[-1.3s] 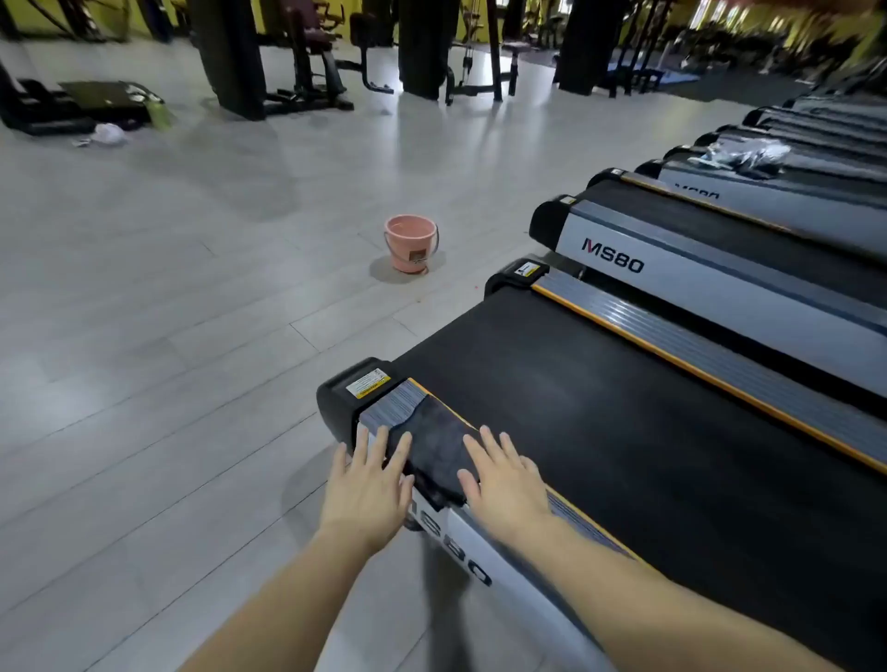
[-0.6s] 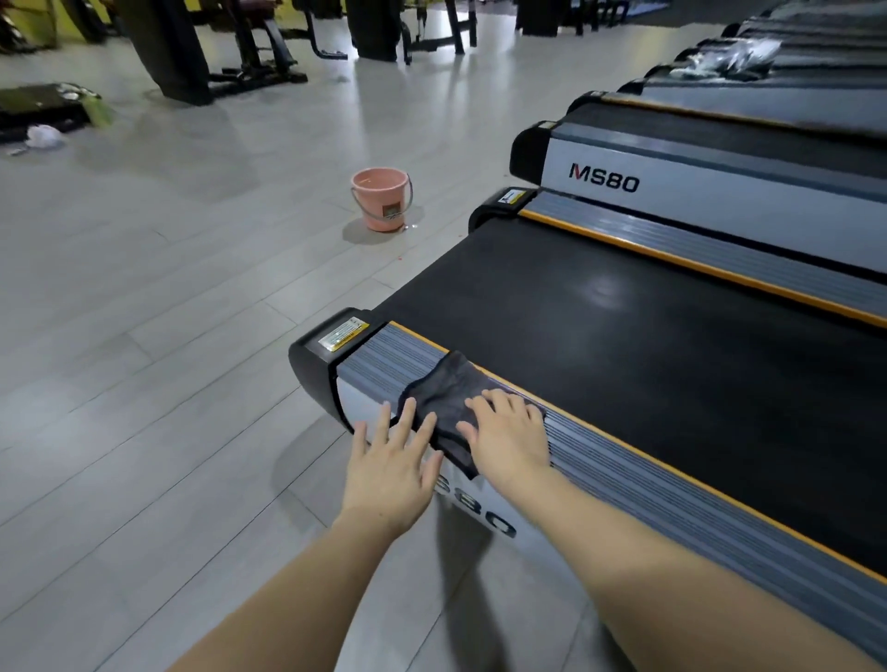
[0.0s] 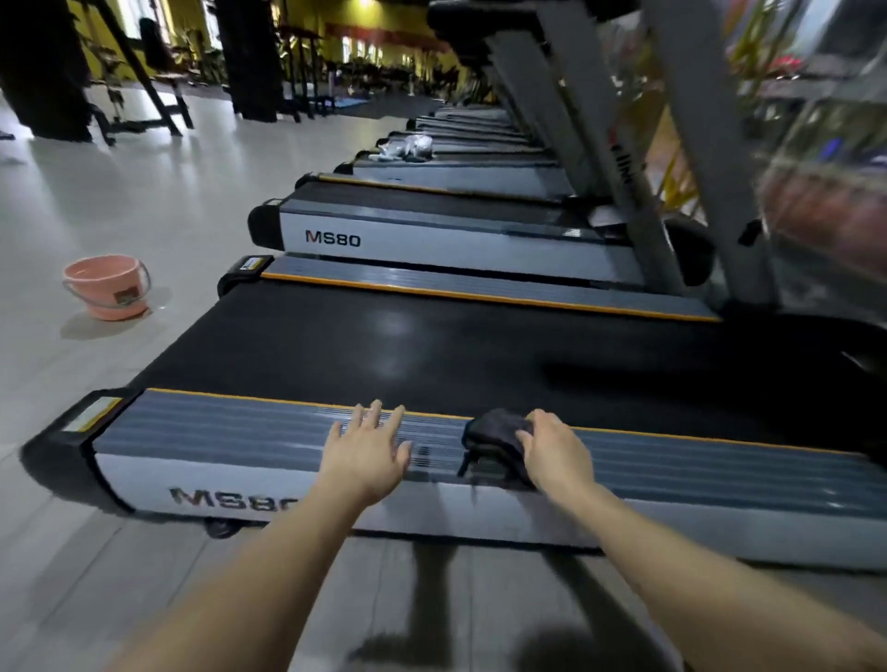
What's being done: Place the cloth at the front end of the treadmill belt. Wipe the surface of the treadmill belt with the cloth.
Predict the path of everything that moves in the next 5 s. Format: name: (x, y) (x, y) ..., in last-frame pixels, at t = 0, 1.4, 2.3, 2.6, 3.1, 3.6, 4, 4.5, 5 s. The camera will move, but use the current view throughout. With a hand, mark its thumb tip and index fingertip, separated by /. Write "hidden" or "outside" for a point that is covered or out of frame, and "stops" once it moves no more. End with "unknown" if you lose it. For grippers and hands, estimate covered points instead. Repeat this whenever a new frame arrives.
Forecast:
dark gray cloth: (499, 442) (657, 331) (717, 373) (695, 357) (681, 343) (706, 333) (663, 328) (664, 324) (695, 325)
left hand: (409, 437)/(399, 401) (604, 338)/(587, 305) (650, 383)/(639, 358) (637, 370)/(631, 351) (638, 345)/(634, 332) (634, 343)/(628, 331) stops
right hand: (521, 427)/(529, 425) (675, 315)/(681, 315) (734, 367)/(739, 369) (708, 359)/(713, 362) (680, 344)/(690, 336) (697, 333)/(704, 327) (652, 332)/(649, 326) (657, 327)/(657, 322) (685, 328)/(686, 326)

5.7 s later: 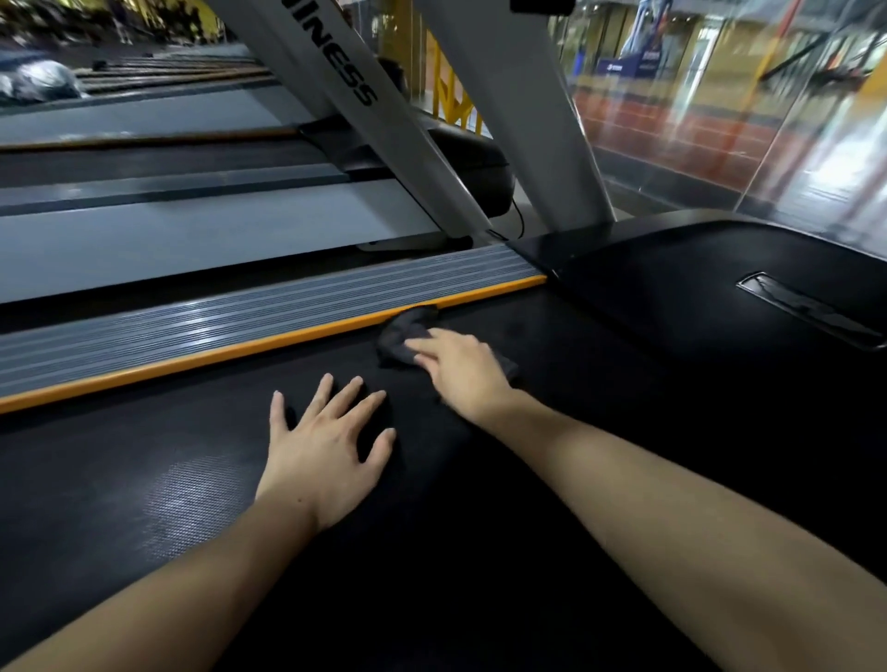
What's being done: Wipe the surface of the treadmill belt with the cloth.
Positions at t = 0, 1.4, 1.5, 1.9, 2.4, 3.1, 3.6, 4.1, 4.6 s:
dark gray cloth: (430, 345) (556, 316) (510, 329) (576, 314) (563, 323) (556, 329) (563, 328) (593, 327) (575, 330)
left hand: (391, 425)/(381, 384) (403, 433)/(388, 389) (406, 434)/(390, 390) stops
right hand: (417, 355)/(408, 341) (550, 326)/(541, 316) (501, 341)/(493, 329) (573, 322)/(564, 310) (554, 335)/(548, 325) (554, 336)/(554, 316) (567, 335)/(568, 320) (595, 333)/(600, 323) (577, 338)/(581, 328)

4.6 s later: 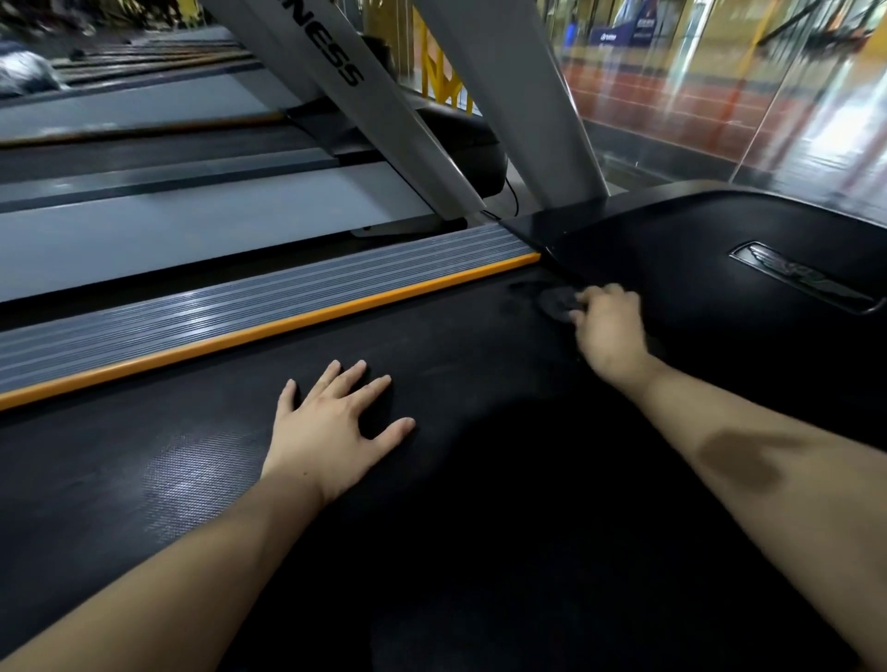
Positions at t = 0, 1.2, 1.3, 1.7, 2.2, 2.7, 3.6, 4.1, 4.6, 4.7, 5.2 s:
dark gray cloth: (570, 306) (585, 313) (554, 329) (597, 321) (525, 348) (506, 373) (535, 375) (555, 366) (610, 353) (540, 390) (600, 371)
left hand: (409, 415)/(385, 371) (411, 414)/(387, 372) (409, 416)/(386, 377) (450, 434)/(442, 410) (457, 443)/(441, 412) (459, 442)/(438, 412) stops
right hand: (572, 314)/(576, 304) (595, 324)/(598, 314) (555, 343)/(558, 330) (601, 330)/(603, 320) (539, 358)/(536, 342) (522, 385)/(519, 369) (550, 395)/(555, 383) (567, 390)/(577, 380) (618, 368)/(626, 359) (557, 409)/(563, 395) (606, 389)/(615, 374)

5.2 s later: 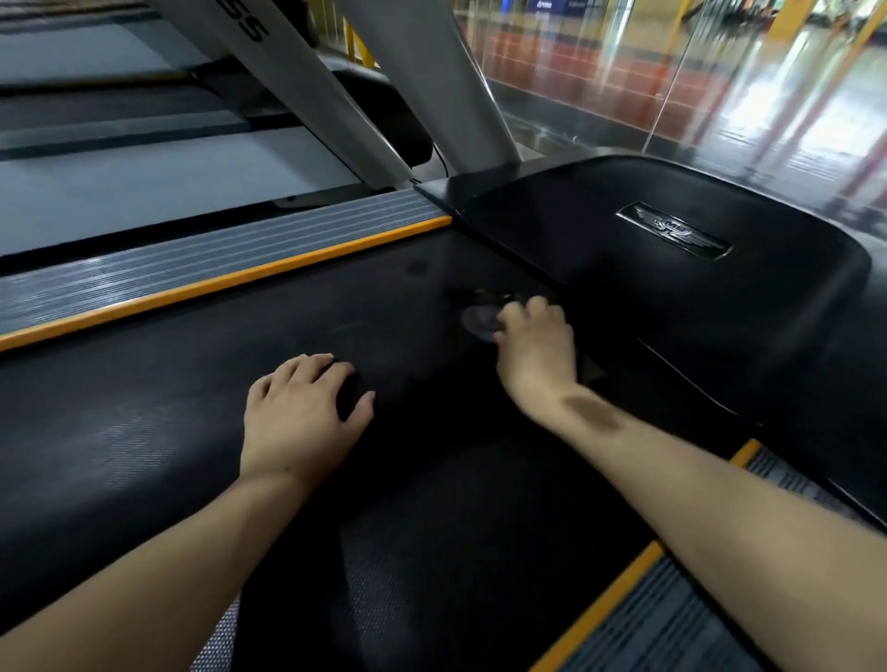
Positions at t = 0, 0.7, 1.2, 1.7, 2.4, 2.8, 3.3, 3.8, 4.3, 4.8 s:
dark gray cloth: (495, 320) (420, 366) (430, 367) (479, 349) (452, 390) (512, 373) (556, 356) (595, 349) (624, 368) (597, 390)
left hand: (367, 391)/(348, 370) (368, 391)/(345, 368) (369, 389)/(346, 368) (393, 428)/(359, 381) (423, 511)/(379, 411) (421, 510)/(377, 412) (420, 504)/(376, 412) (460, 569)/(402, 459) (456, 561)/(403, 453) (458, 559)/(402, 454)
right hand: (499, 335)/(508, 322) (431, 384)/(432, 370) (450, 385)/(448, 369) (493, 369)/(492, 353) (462, 406)/(461, 387) (517, 384)/(522, 368) (562, 369)/(568, 355) (601, 363)/(608, 350) (625, 371)/(634, 359) (601, 398)/(607, 380)

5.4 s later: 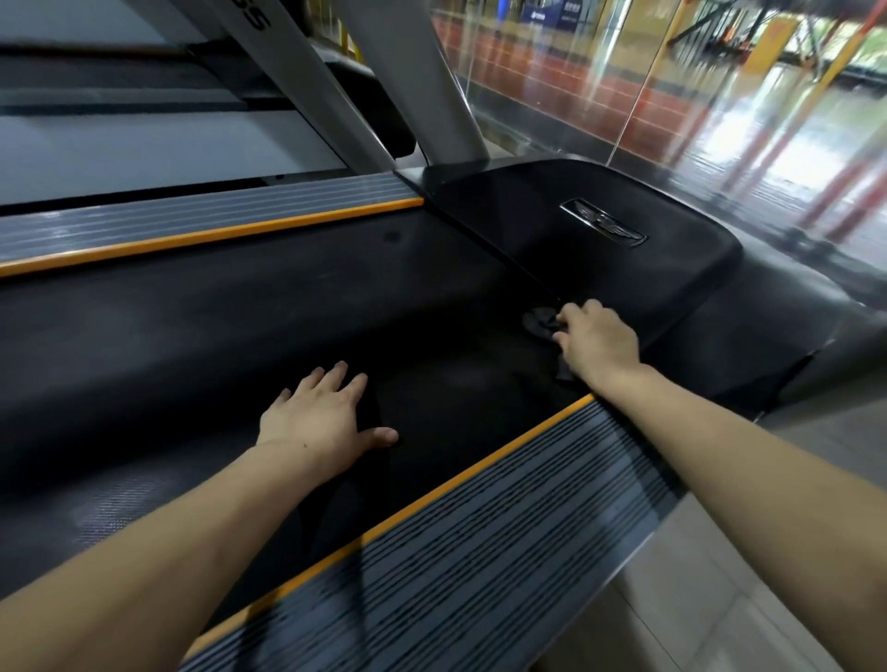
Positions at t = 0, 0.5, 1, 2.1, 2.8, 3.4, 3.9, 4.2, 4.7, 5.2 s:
dark gray cloth: (553, 330) (510, 352) (443, 380) (284, 378) (270, 251) (201, 266) (58, 293) (261, 249) (58, 294) (106, 284)
left hand: (398, 425)/(363, 363) (398, 426)/(362, 364) (375, 431)/(353, 375) (199, 426)/(186, 386) (88, 331)/(82, 316) (6, 349)/outside outside outside outside outside
right hand: (551, 335)/(560, 321) (516, 353)/(524, 337) (448, 387)/(455, 365) (286, 382)/(299, 364) (273, 264)/(282, 246) (206, 263)/(208, 252) (50, 301)/(50, 291) (262, 249)/(263, 237) (60, 299)/(64, 287) (96, 294)/(111, 280)

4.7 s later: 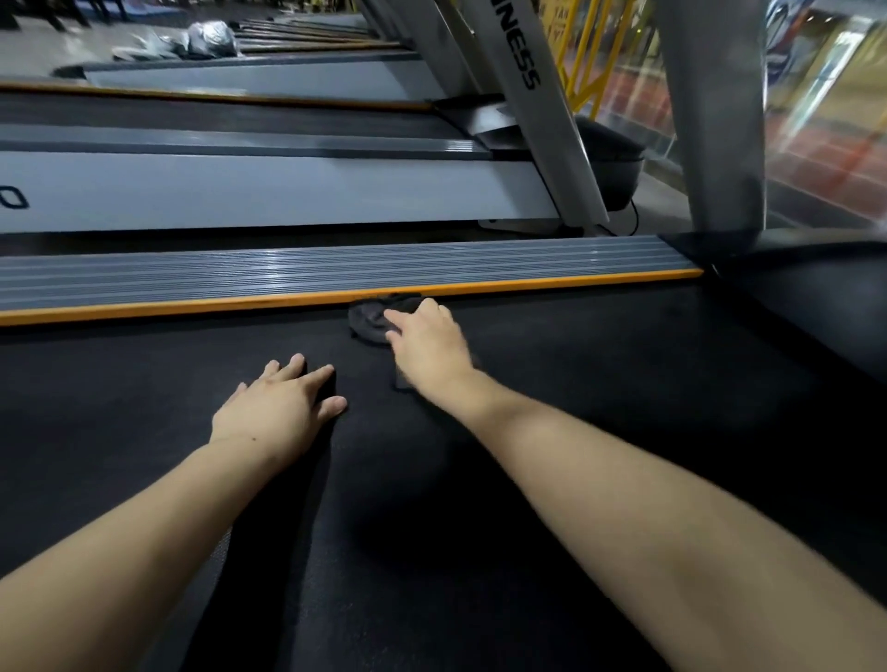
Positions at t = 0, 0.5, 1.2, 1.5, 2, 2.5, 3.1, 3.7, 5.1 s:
dark gray cloth: (391, 328) (427, 325) (439, 325) (426, 339) (368, 354) (401, 350) (498, 345) (538, 349) (487, 371)
left hand: (347, 394)/(334, 372) (328, 415)/(314, 372) (328, 414)/(317, 372) (326, 413)/(314, 372) (326, 417)/(313, 374) (326, 415)/(316, 375) (326, 414)/(320, 376) (323, 413)/(317, 375) (353, 473)/(353, 434)
right hand: (394, 335)/(394, 322) (420, 334)/(428, 322) (435, 333)/(445, 325) (439, 346)/(435, 329) (372, 371)/(368, 348) (404, 365)/(408, 357) (496, 361)/(505, 357) (527, 361)/(534, 356) (489, 387)/(497, 376)

